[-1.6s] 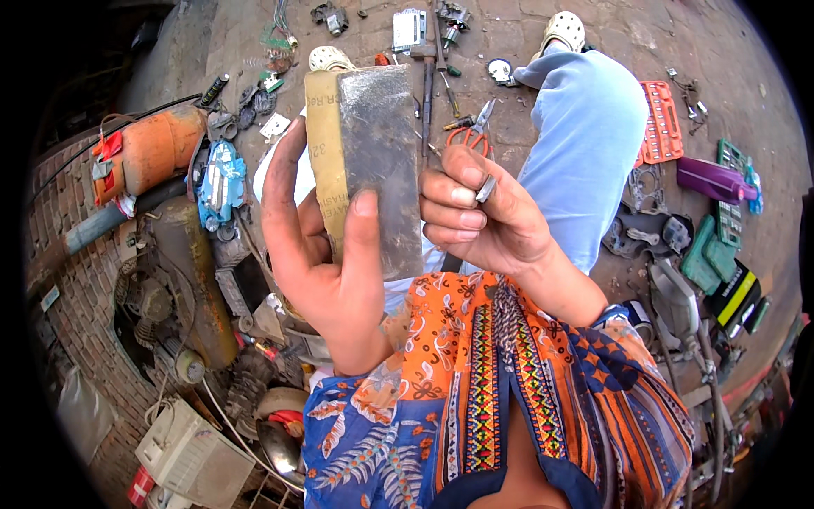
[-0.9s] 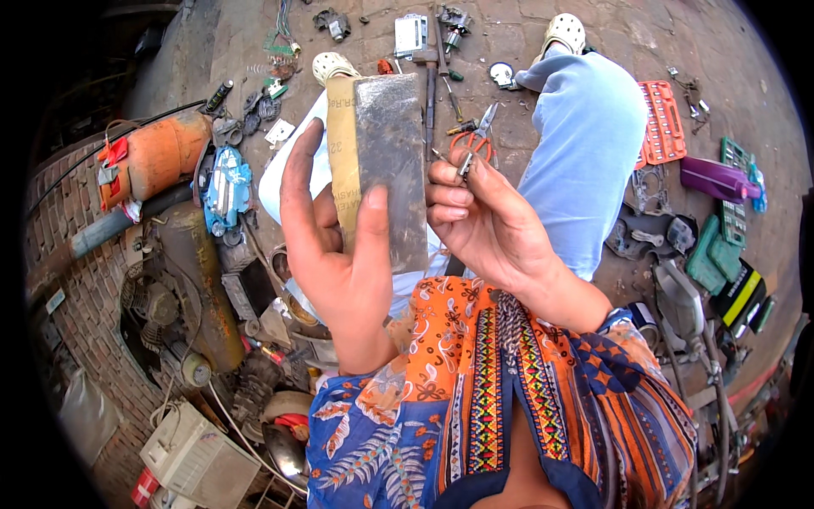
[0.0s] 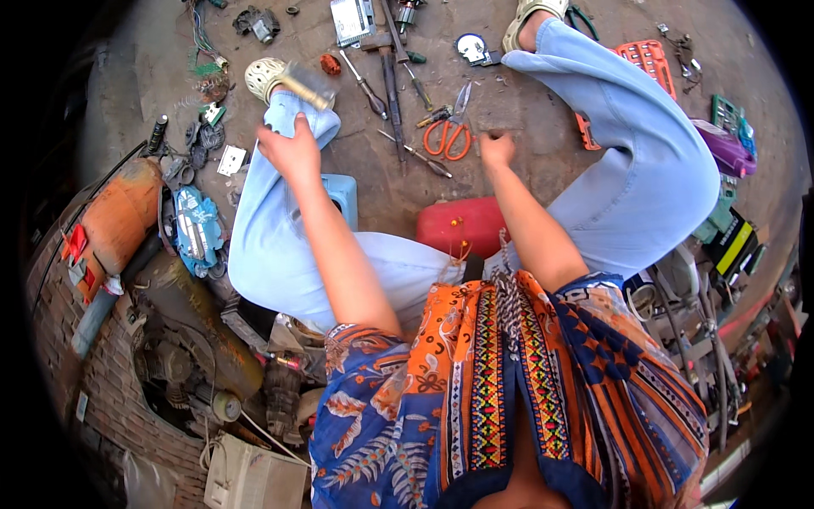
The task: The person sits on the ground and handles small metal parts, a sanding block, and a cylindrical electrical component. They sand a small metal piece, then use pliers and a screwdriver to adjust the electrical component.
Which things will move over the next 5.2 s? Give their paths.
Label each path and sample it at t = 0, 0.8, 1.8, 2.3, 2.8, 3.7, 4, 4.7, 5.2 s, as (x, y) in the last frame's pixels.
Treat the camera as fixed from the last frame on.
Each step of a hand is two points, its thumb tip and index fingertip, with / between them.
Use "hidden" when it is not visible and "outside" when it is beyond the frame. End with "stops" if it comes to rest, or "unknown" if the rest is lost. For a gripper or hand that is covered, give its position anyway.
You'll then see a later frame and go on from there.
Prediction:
sandpaper-wrapped sanding block: (307, 87) (325, 79) stops
motor armature with metal gear housing: (407, 10) (407, 10) (407, 10) (407, 10) (407, 10) (407, 10) (407, 10) (407, 10) outside
left hand: (296, 117)/(259, 122) (463, 133)/(454, 127) (429, 135)/(424, 133) (438, 148)/(443, 142) (490, 216)/(484, 225) (455, 147)/(460, 155) (459, 137)/(465, 141) (457, 137)/(454, 138) (443, 39)/(418, 28)
right hand: (483, 133)/(495, 132) (465, 169)/(478, 155) (444, 81)/(443, 82) (545, 35)/(525, 35) (623, 31)/(618, 45) (465, 64)/(449, 62) (459, 78)/(448, 74) (505, 85)/(510, 90) (461, 172)/(487, 174)

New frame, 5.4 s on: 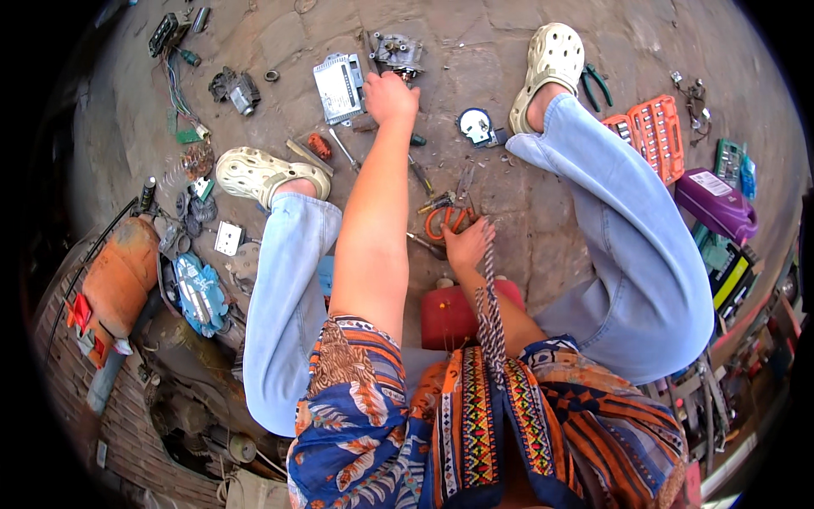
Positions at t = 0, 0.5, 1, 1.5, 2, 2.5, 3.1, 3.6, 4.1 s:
motor armature with metal gear housing: (396, 60) (408, 116) (405, 262) (375, 300) (345, 326) (394, 353) (404, 451) (258, 332) (232, 302)
left hand: (416, 91)/(389, 85) (381, 91)/(397, 101) (394, 233)/(395, 238) (370, 260)/(374, 261) (360, 279)/(361, 270) (418, 253)/(382, 246) (364, 300)/(364, 271) (256, 332)/(258, 301) (249, 275)/(197, 288)
right hand: (446, 226)/(477, 221) (445, 224)/(477, 215) (442, 199)/(459, 192) (425, 206)/(436, 195) (403, 189)/(413, 184) (382, 166)/(363, 182) (493, 148)/(348, 163) (465, 331)/(317, 335) (404, 300)/(333, 244)

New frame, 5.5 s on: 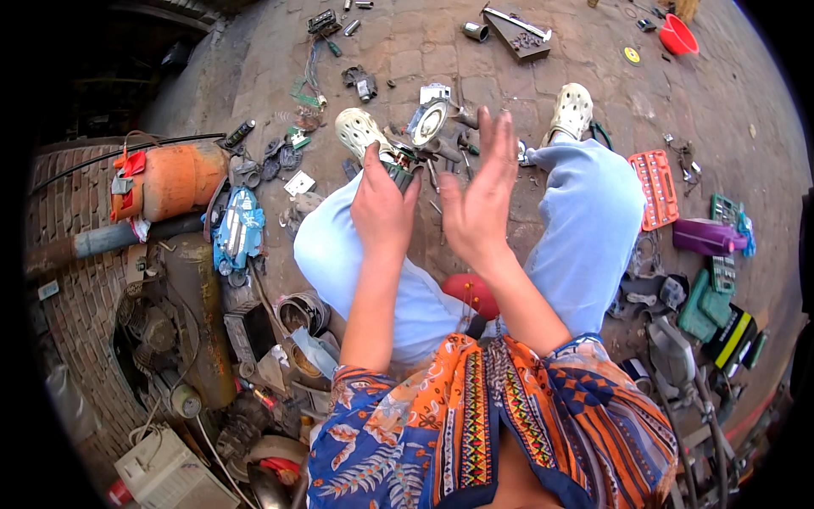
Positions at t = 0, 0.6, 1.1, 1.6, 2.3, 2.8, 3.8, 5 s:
motor armature with metal gear housing: (415, 143) (409, 141) (413, 144) (412, 147) (404, 151) (297, 102) (349, 75) (334, 113)
left hand: (417, 176)/(374, 146) (415, 174)/(368, 147) (416, 173)/(371, 148) (418, 171)/(374, 156) (411, 172)/(396, 169) (294, 107)/(314, 115) (363, 84)/(384, 97) (328, 107)/(342, 114)
right hand: (439, 175)/(505, 120) (441, 185)/(484, 138) (423, 191)/(471, 138) (401, 216)/(434, 162) (512, 150)/(496, 139) (481, 174)/(494, 167) (480, 101)/(481, 96) (588, 128)/(589, 128)

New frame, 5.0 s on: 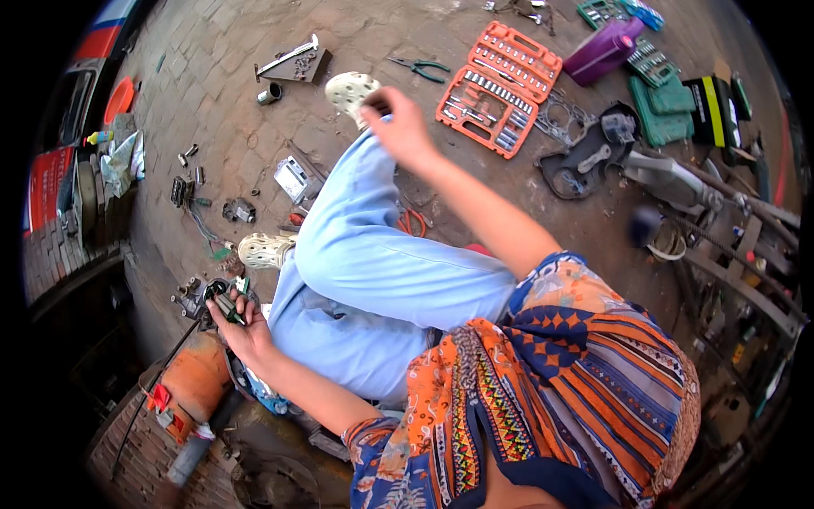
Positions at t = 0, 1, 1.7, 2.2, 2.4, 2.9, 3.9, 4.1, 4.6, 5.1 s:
motor armature with metal gear housing: (214, 299) (227, 262) (270, 296) (312, 337) (318, 326) (323, 303) (321, 305) (320, 306) (322, 302) (326, 303)
green-handled long-nose pliers: (421, 67) (437, 68) (442, 127) (418, 329) (416, 321) (410, 312) (417, 303) (418, 302) (405, 311) (405, 308)
left hand: (207, 301)/(219, 293) (227, 282)/(240, 269) (288, 315)/(309, 304) (329, 353)/(351, 352) (340, 342)/(354, 344) (353, 324)/(354, 322) (344, 326)/(355, 323) (340, 326)/(353, 323) (346, 325)/(345, 311) (351, 328)/(349, 317)
right hand: (361, 112)/(367, 106) (430, 64)/(438, 70) (487, 188)/(447, 133) (471, 355)/(447, 339) (466, 342)/(445, 331) (450, 323)/(432, 318) (451, 315)/(472, 310) (454, 315)/(470, 311) (438, 309)/(428, 321) (423, 319)/(439, 311)

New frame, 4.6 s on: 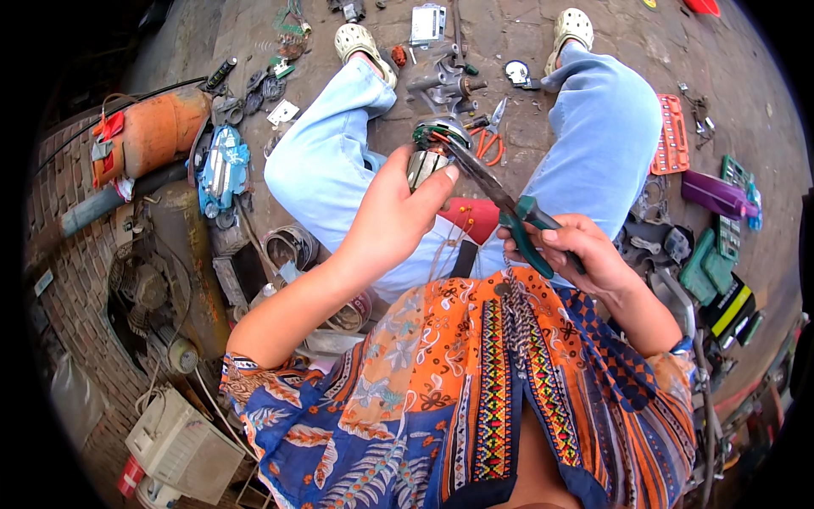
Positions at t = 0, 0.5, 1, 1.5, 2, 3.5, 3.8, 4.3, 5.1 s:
motor armature with metal gear housing: (440, 129) (438, 133) (443, 129) (439, 121) (435, 124) (401, 34) (391, 37) (420, 36) (429, 40)
green-handled long-nose pliers: (514, 210) (513, 207) (514, 215) (520, 203) (515, 205) (545, 137) stops
green-handled screwdriver: (468, 69) (468, 69) (468, 69) (468, 69) (468, 69) (468, 69) (472, 70) (477, 72) outside
left hand: (452, 171)/(446, 158) (447, 178)/(440, 167) (453, 174)/(444, 159) (453, 171)/(435, 148) (447, 174)/(428, 146) (405, 41)/(411, 63) (402, 44)/(405, 69) (434, 51)/(431, 58) (432, 64)/(426, 64)
right hand: (545, 235)/(512, 236) (525, 232)/(527, 236) (544, 220)/(507, 241) (550, 201)/(561, 245) (542, 205)/(552, 249) (515, 121)/(525, 109) (502, 92)/(507, 85) (485, 94)/(497, 90) (511, 55)/(520, 41)

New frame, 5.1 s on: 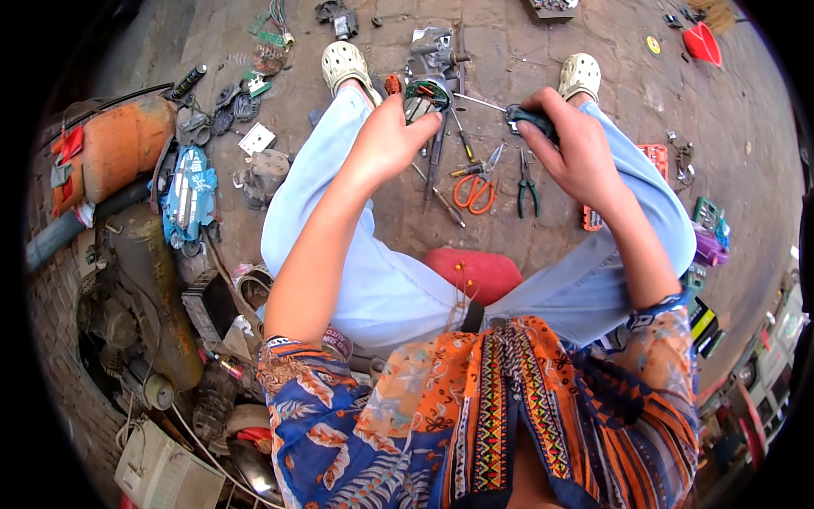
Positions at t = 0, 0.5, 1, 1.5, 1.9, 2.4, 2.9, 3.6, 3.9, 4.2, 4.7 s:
motor armature with metal gear housing: (429, 87) (437, 94) (441, 102) (435, 101) (441, 95) (438, 90) (437, 84) (445, 95) (459, 90) (468, 114) (462, 158)
green-handled long-nose pliers: (527, 186) (527, 186) (527, 186) (527, 186) (527, 186) (527, 186) (527, 186) (529, 177) (540, 178) (656, 471) (645, 494)
green-handled screwdriver: (519, 116) (515, 111) (512, 116) (521, 128) (540, 126) (562, 99) (493, 204) (495, 215) (495, 215) (495, 215) hidden
left hand: (431, 117)/(421, 112) (436, 129)/(419, 111) (438, 142)/(419, 119) (435, 140)/(418, 116) (446, 132)/(438, 125) (441, 121)/(432, 114) (437, 113)/(428, 116) (437, 131)/(414, 94) (447, 133)/(423, 78) (457, 173)/(424, 106) (460, 228)/(436, 181)
right hand: (524, 128)/(535, 112) (501, 124)/(514, 112) (495, 128)/(511, 118) (495, 117)/(486, 145) (499, 118)/(507, 134) (533, 101)/(531, 101) (495, 199)/(507, 199) (513, 187)/(524, 191) (507, 179)/(502, 179) (528, 277)/(509, 236) (500, 306)/(493, 297)

